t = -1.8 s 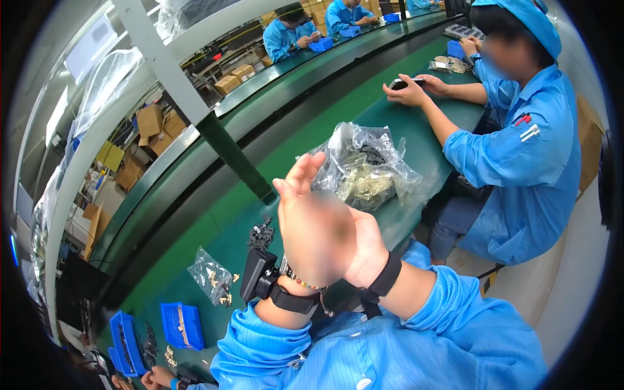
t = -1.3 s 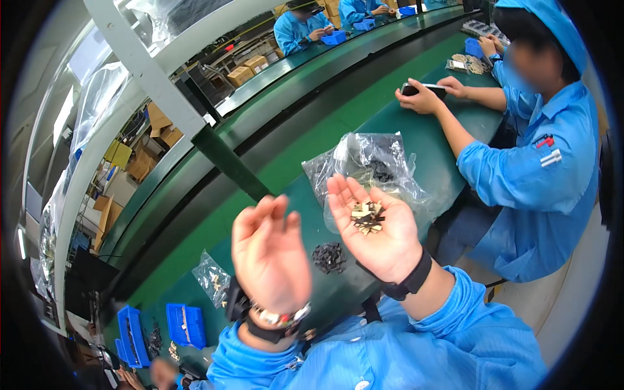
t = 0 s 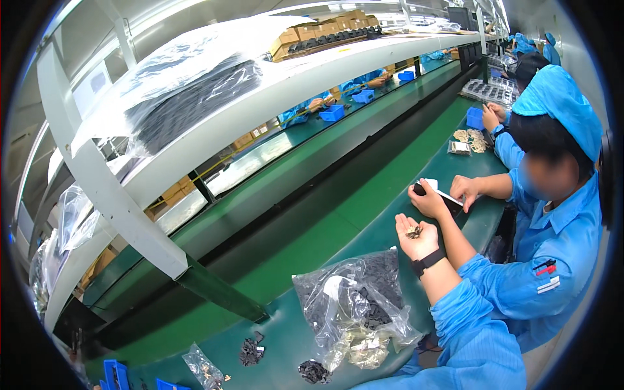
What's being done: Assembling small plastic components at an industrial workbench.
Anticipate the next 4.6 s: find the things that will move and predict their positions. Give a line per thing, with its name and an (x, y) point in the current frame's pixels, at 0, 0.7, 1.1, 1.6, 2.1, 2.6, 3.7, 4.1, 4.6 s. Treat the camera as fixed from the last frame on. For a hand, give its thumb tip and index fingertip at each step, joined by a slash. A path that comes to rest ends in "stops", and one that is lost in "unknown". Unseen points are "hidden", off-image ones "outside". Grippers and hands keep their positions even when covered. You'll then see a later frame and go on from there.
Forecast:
handful of small black and cream parts: (414, 232) (410, 237) (423, 231) (420, 234) (422, 232) (440, 225) (440, 219) (445, 218) hidden
right hand: (421, 221)/(406, 217) (416, 225)/(402, 221) (432, 219)/(420, 212) (429, 221)/(417, 214) (431, 220)/(419, 213) (450, 212)/(443, 203) (488, 185)/(463, 174) (509, 178)/(481, 156) outside

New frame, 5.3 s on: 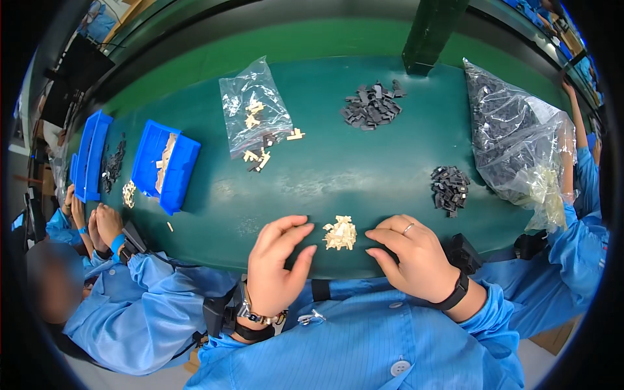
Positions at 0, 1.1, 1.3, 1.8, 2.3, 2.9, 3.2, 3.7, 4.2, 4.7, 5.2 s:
small amber and black adhesive strip: hidden hidden hidden (344, 212) (364, 238) (352, 241) (339, 245) (348, 243) (329, 229) (335, 226) (346, 238)
left hand: (307, 248)/(307, 226) (290, 144)/(290, 142) (290, 140)/(291, 136) (337, 213)/(345, 207) (339, 229)/(356, 244) (346, 250)/(354, 248) (343, 256)/(349, 251) (342, 251)/(345, 248) (322, 235)/(320, 237) (327, 232)/(326, 232) (335, 241)/(332, 243)
right hand: (376, 254)/(372, 236) (350, 236)/(348, 225) (356, 235)/(351, 223) (353, 213)/(345, 204) (382, 243)/(379, 236) (362, 257)/(360, 242) (361, 255)/(352, 243) (359, 254)/(356, 245) (362, 242)/(358, 235) (361, 245)/(355, 241) (355, 251)/(354, 238)

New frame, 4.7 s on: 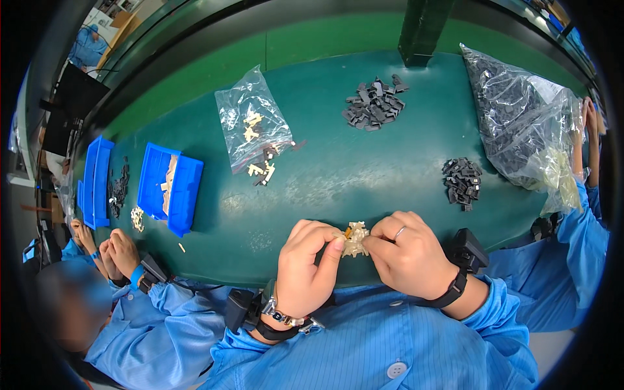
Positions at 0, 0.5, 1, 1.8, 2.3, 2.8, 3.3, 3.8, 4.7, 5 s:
small amber and black adhesive strip: (348, 233) (360, 244) (367, 248) (387, 244) (378, 254) (382, 257) hidden hidden hidden hidden
left hand: (340, 239)/(339, 240) (349, 248)/(346, 250) (357, 256)/(356, 253) (341, 254)/(345, 249) (373, 265)/(375, 256) (370, 265)/(374, 257) (344, 261)/(357, 243) (341, 255)/(349, 237) (357, 254)/(361, 253) (358, 258)/(364, 252)
right hand: (376, 249)/(370, 245) (371, 256)/(368, 244) (372, 257)/(373, 255) (392, 251)/(393, 249) (388, 264)/(389, 253) (393, 261)/(395, 256) (433, 110)/(423, 80) (409, 119)/(400, 78) (389, 261)/(388, 262) (387, 263)/(387, 263)

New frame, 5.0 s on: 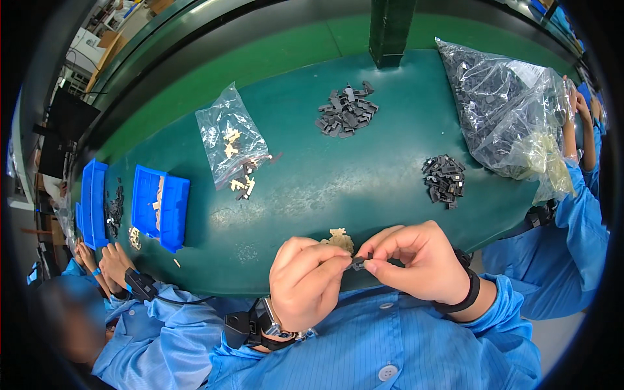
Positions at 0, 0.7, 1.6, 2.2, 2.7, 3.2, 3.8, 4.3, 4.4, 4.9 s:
small black plastic housing: (358, 263) (362, 286) (363, 277) hidden hidden hidden hidden hidden hidden hidden
left hand: (340, 264)/(344, 258) (349, 278)/(352, 274) (354, 275)/(350, 273) (288, 237)/(287, 235) (290, 237)/(289, 232) (294, 234)/(294, 230) (291, 233)/(290, 231) (247, 204)/(243, 196) (245, 200)/(241, 192) (247, 191)/(245, 190)
right hand: (368, 268)/(368, 267) (375, 283)/(385, 274) (356, 285)/(360, 269) (445, 167)/(449, 153) (441, 171)/(435, 151) (410, 188)/(420, 162) (424, 176)/(432, 150) (456, 157)/(451, 139) (455, 157)/(449, 139) (438, 165)/(436, 150)

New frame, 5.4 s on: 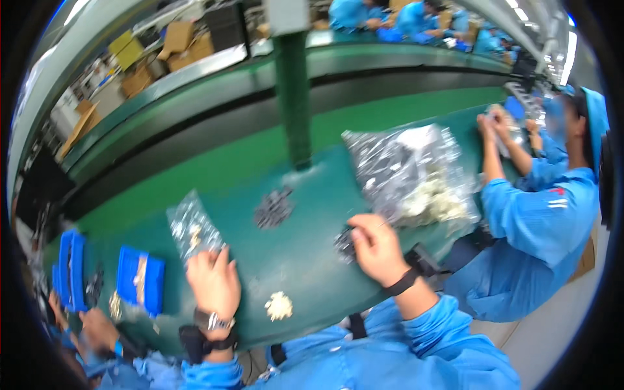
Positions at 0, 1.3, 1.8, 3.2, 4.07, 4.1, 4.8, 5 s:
left hand: (228, 267)/(223, 252) (252, 350)/(254, 345) (267, 345)/(265, 344) (275, 328)/(274, 326) (266, 317)/(266, 312) (267, 315)/(266, 310) (274, 324)/(274, 322) (254, 318)/(256, 319)
right hand: (354, 233)/(352, 224) (375, 227)/(371, 220) (279, 348)/(270, 339) (287, 326)/(278, 321) (274, 323)/(280, 318) (274, 321)/(280, 315) (294, 326)/(298, 324) (308, 313)/(305, 310)

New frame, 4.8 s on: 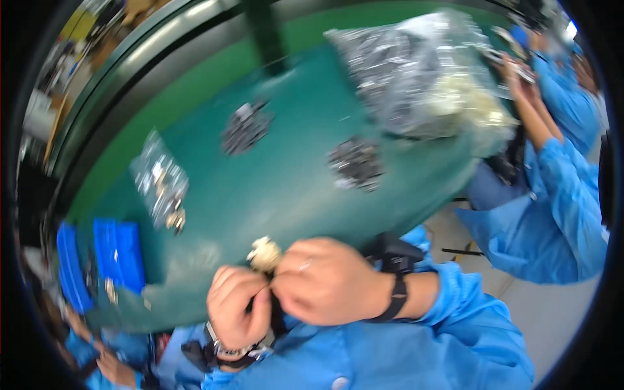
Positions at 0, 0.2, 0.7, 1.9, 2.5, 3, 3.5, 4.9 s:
small amber and black adhesive strip: hidden (246, 277) (247, 275) (278, 279) (283, 272) (284, 274) (288, 281) hidden
left hand: (261, 288)/(261, 286) (237, 283)/(239, 284) (242, 284)/(239, 280) (271, 286)/(268, 282) (279, 283)/(273, 277) (267, 283)/(267, 279) (279, 285)/(280, 282) (293, 296)/(300, 298)
right hand: (284, 291)/(289, 289) (301, 272)/(295, 269) (291, 271)/(281, 267) (289, 283)/(283, 280) (292, 277)/(286, 273) (300, 276)/(294, 273) (298, 280)/(294, 278) (323, 297)/(308, 290)

